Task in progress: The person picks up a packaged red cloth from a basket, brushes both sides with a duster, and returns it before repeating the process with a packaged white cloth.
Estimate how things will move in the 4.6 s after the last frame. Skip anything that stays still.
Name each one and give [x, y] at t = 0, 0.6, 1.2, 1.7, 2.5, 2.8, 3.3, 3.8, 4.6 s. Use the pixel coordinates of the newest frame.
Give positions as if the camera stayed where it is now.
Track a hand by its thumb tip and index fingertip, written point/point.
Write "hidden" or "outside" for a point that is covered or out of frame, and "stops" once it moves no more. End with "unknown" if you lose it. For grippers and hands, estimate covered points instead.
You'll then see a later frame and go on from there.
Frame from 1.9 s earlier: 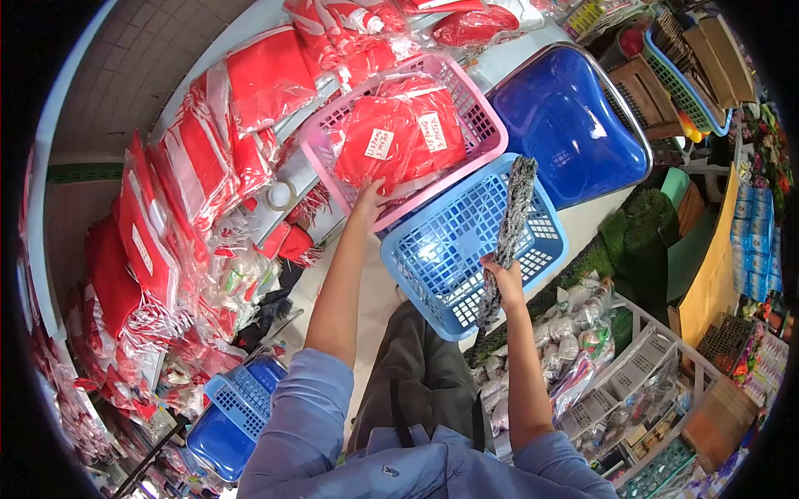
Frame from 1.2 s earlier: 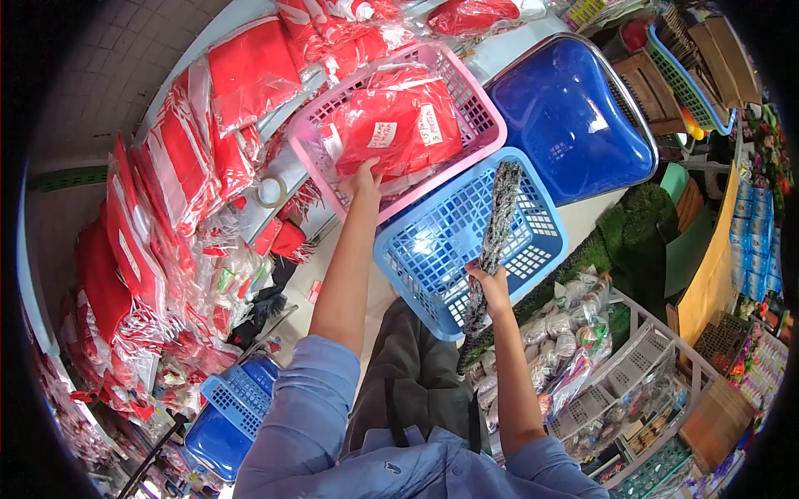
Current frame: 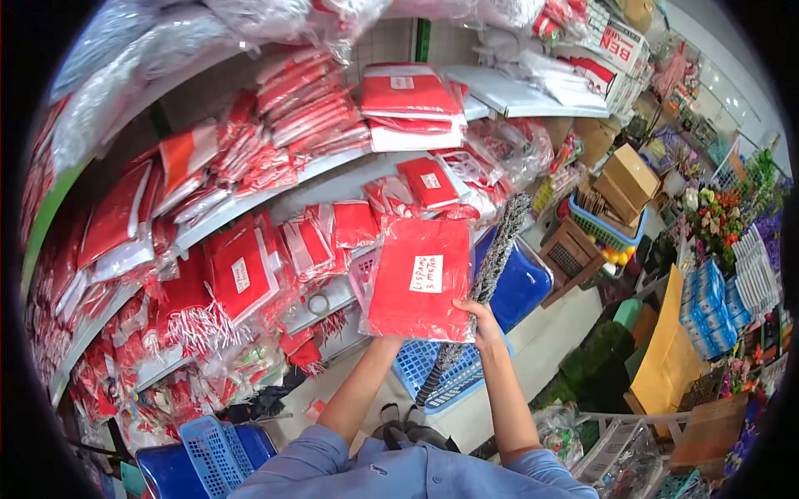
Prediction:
gray fluffy duster: [482, 287] [448, 340] [458, 298] [431, 320] [450, 284] [442, 303] [451, 296] [440, 310] [440, 311]
packaged red cloth with label: [422, 277] [401, 292] [395, 301] [388, 303] [385, 305] [403, 319] [388, 311] stops
left hand: [403, 297]/[408, 280] [378, 287]/[394, 275] [372, 290]/[388, 277] [364, 292]/[382, 280] [364, 299]/[387, 287] [426, 315]/[411, 282] [359, 314]/[381, 299] [364, 312]/[386, 300] [366, 313]/[388, 303]
right hand: [456, 303]/[454, 285] [463, 353]/[469, 330] [473, 331]/[477, 317] [456, 348]/[453, 330] [435, 320]/[443, 315] [416, 335]/[422, 308] [425, 323]/[427, 313] [455, 340]/[459, 329] [459, 342]/[458, 327]

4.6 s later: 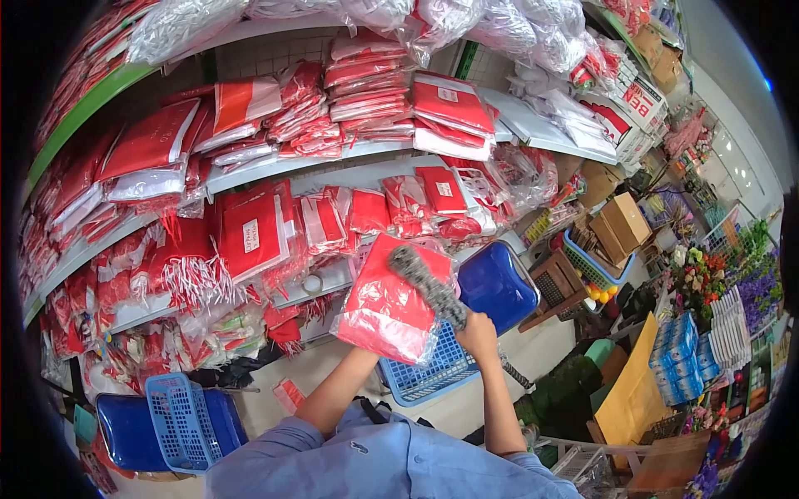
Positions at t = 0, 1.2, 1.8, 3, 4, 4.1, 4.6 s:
gray fluffy duster: [444, 301] [468, 306] [498, 275] [452, 323] [449, 328] stops
packaged red cloth with label: [393, 298] [406, 300] [435, 281] [440, 190] stops
left hand: [379, 289]/[399, 285] [392, 291]/[412, 288] [417, 259]/[419, 261] [392, 312]/[394, 313] [392, 306]/[371, 293] [396, 307]/[373, 289] [382, 305]/[375, 306]
right hand: [457, 331]/[458, 318] [445, 333]/[452, 321] [476, 292]/[478, 280] [441, 335]/[444, 338] [434, 335]/[434, 337] stops

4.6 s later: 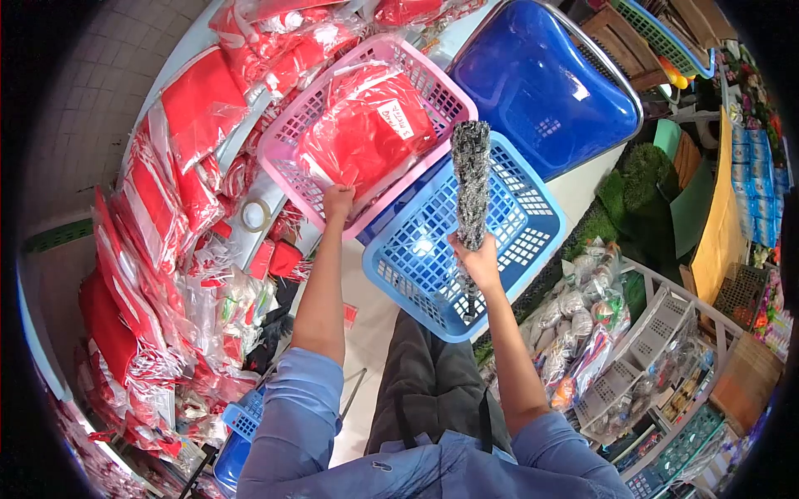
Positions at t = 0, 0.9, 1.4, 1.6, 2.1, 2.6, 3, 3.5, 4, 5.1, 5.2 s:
gray fluffy duster: [471, 210] [575, 261] [667, 460] outside [445, 457] [564, 362] [513, 374] outside [555, 443] [461, 431] [493, 392]
packaged red cloth with white edge: [366, 135] [452, 404] [290, 474] [243, 430] [254, 454] [257, 465] [259, 466] outside [423, 485] hidden hidden
left hand: [356, 188]/[347, 193] [342, 415]/[348, 396] [239, 437]/[255, 324] [203, 443]/[218, 332] [194, 468]/[197, 352] [205, 473]/[205, 368] [211, 470]/[211, 368] outside/[227, 412] [449, 465]/[412, 390] unknown
right hand: [450, 238]/[454, 241] [534, 331]/[532, 272] outside/[569, 457] outside/[542, 495] [539, 468]/[565, 432] [550, 422]/[579, 372] [525, 424]/[549, 381] outside/[497, 487] [486, 479]/[478, 430] [497, 454]/[515, 421] [517, 422]/[539, 390]

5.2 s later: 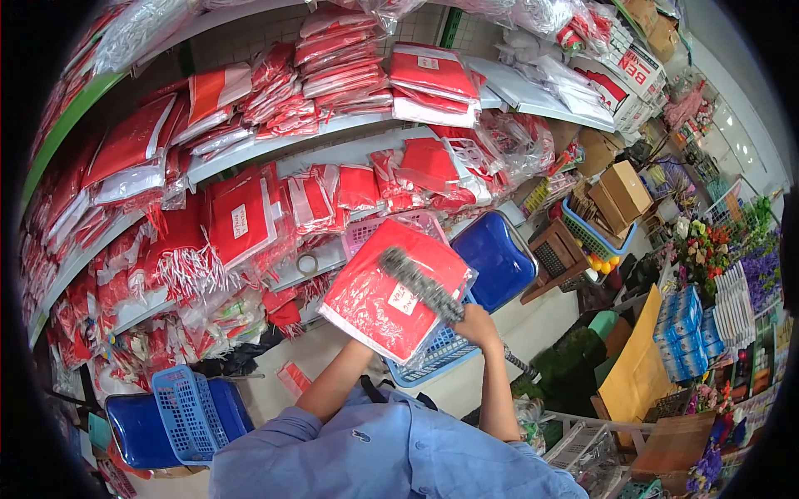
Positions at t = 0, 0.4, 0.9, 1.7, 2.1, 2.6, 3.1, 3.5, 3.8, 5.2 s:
gray fluffy duster: [443, 303] [418, 323] [417, 324] [427, 288] [394, 304] [438, 278] [388, 264] [339, 235] [314, 216] [434, 210]
packaged red cloth with white edge: hidden hidden hidden hidden hidden hidden [311, 282] [282, 279] [274, 272] [236, 213]
right hand: [450, 324]/[460, 318] [432, 349]/[441, 334] [439, 341]/[444, 330] [438, 312]/[446, 307] [413, 324]/[423, 318] [422, 299]/[427, 296] [357, 293]/[367, 271] [319, 268]/[326, 251] [303, 249]/[311, 235] [416, 236]/[423, 224]

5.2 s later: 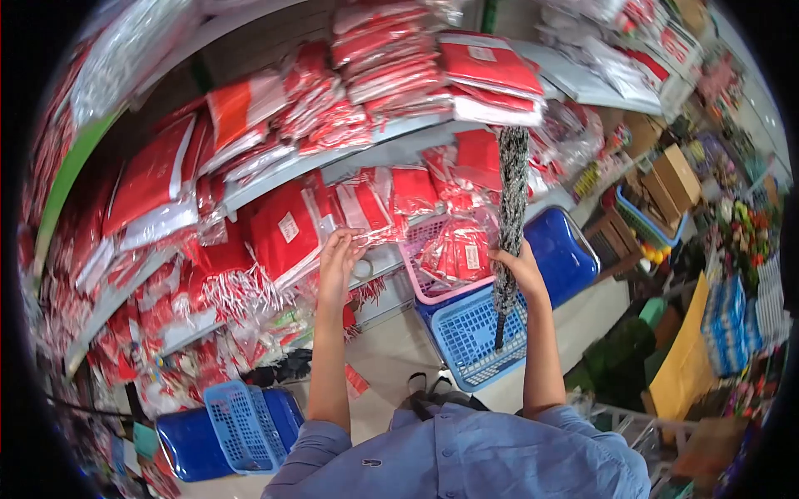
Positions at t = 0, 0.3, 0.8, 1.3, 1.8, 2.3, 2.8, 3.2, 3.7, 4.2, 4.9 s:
gray fluffy duster: [509, 225] [537, 257] [546, 265] [507, 279] [507, 297] [511, 299] [506, 295] [505, 293] [542, 286] [543, 275] [374, 339]
small packaged red cloth with label: [468, 253] [468, 253] [468, 253] [468, 253] [468, 253] [473, 255] [474, 250] [481, 285] [504, 277] [484, 270] [324, 326]
left hand: [347, 237]/[354, 233] [411, 241]/[418, 238] [452, 252]/[456, 249] [452, 272]/[454, 271] [459, 273]/[456, 271] [464, 272]/[458, 272] [463, 267]/[463, 260] [456, 304]/[461, 291] [465, 295]/[469, 273] [446, 285]/[449, 267] [319, 325]/[326, 303]
right hand: [492, 254]/[497, 239] [522, 279]/[525, 260] [531, 280]/[534, 277] [498, 291]/[500, 291] [496, 306]/[498, 306] [499, 309]/[500, 310] [497, 300]/[496, 304] [497, 304]/[498, 303] [524, 303]/[525, 296] [518, 299]/[520, 281] [397, 347]/[402, 325]

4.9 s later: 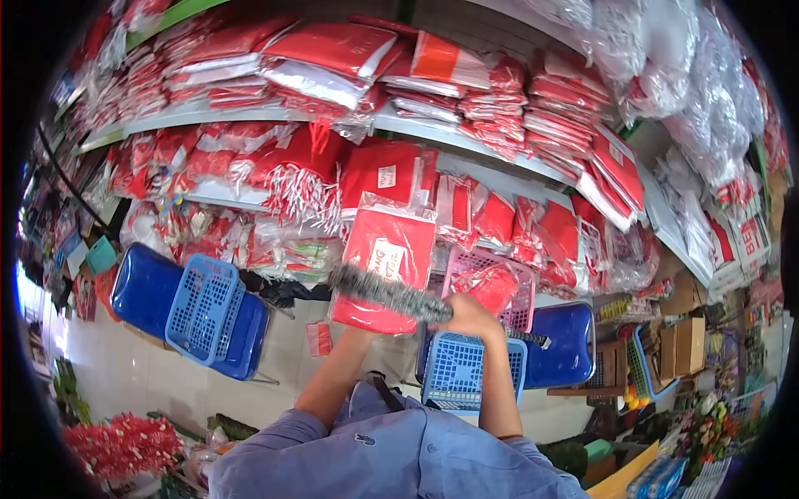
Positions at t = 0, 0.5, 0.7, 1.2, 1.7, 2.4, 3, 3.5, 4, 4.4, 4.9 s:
gray fluffy duster: [418, 304] [447, 250] [431, 287] [466, 260] [475, 263] [497, 269] [438, 326] [461, 285] [477, 258] [482, 258] [453, 300]
small packaged red cloth with label: [385, 267] [385, 262] [392, 261] [400, 263] [407, 268] [440, 284] hidden hidden hidden hidden hidden
left hand: [384, 263]/[396, 251] [383, 253]/[397, 243] [387, 252]/[402, 242] [395, 251]/[412, 243] [396, 254]/[424, 246] [399, 258]/[411, 254] unknown
right hand: [435, 323]/[446, 309] [449, 282]/[459, 275] [453, 300]/[460, 290] [465, 293]/[475, 286] [459, 288]/[464, 286] [466, 296]/[474, 277] [446, 339]/[455, 328] [471, 307]/[481, 301] [478, 288]/[484, 281] [482, 289]/[493, 284] [468, 314]/[475, 304]

